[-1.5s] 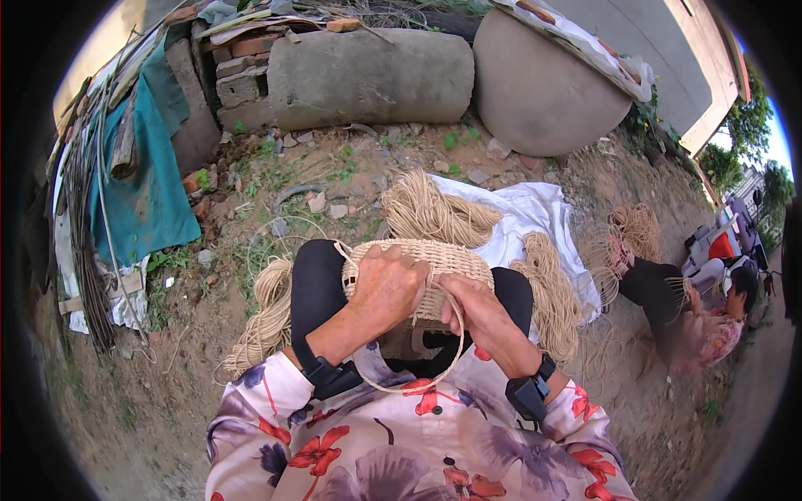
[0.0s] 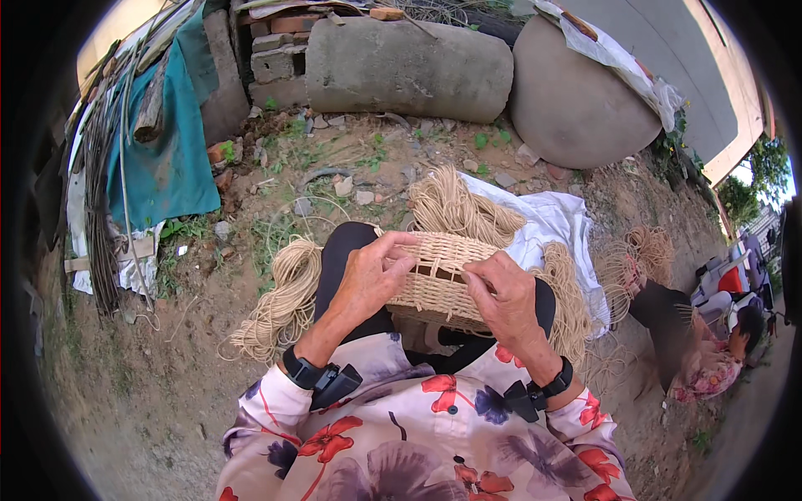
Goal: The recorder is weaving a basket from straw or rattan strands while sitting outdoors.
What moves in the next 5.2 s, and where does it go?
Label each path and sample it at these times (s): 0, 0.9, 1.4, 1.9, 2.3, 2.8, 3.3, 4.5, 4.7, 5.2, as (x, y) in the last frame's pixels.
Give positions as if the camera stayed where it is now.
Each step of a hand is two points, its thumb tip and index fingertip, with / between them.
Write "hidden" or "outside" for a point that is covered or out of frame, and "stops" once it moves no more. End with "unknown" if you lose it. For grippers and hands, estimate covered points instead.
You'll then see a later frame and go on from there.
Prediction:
straw weaving strand: (432, 266) hidden hidden hidden hidden (447, 269) hidden hidden (420, 265) (393, 239)
left hand: (411, 263)/(415, 242) (431, 270)/(426, 236) (427, 269)/(422, 237) (431, 273)/(432, 240) (420, 271)/(427, 250) (425, 279)/(436, 246) (431, 272)/(422, 242) (427, 280)/(424, 268) (394, 257)/(387, 259) (374, 207)/(384, 217)
right hand: (469, 279)/(469, 272) (457, 275)/(464, 275) (444, 269)/(445, 265) (454, 277)/(440, 270) (451, 278)/(448, 271) (472, 277)/(475, 271) (457, 275)/(455, 269) (437, 275)/(438, 266) (459, 260)/(457, 246) (524, 294)/(519, 293)

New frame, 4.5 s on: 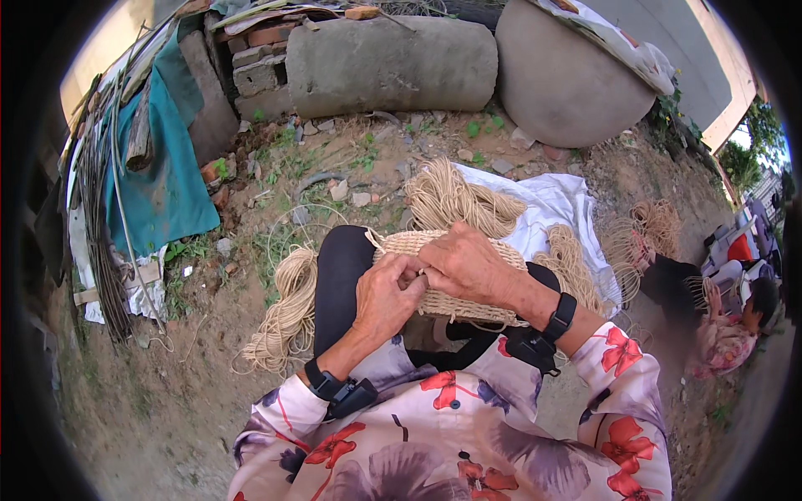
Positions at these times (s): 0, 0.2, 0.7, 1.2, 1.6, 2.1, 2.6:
straw weaving strand: hidden (415, 265) (384, 242) (357, 251) (306, 287) (350, 268) (385, 268)
left hand: (423, 280)/(419, 268) (387, 260)/(381, 263) (361, 212)/(373, 221) (336, 240)/(327, 243) (237, 295)/(234, 280) (431, 286)/(440, 273) (378, 274)/(374, 276)
right hand: (432, 274)/(432, 265) (452, 257)/(449, 243) (526, 283)/(521, 283) (522, 289)/(519, 291) (523, 283)/(522, 278) (486, 291)/(476, 278) (519, 294)/(511, 286)

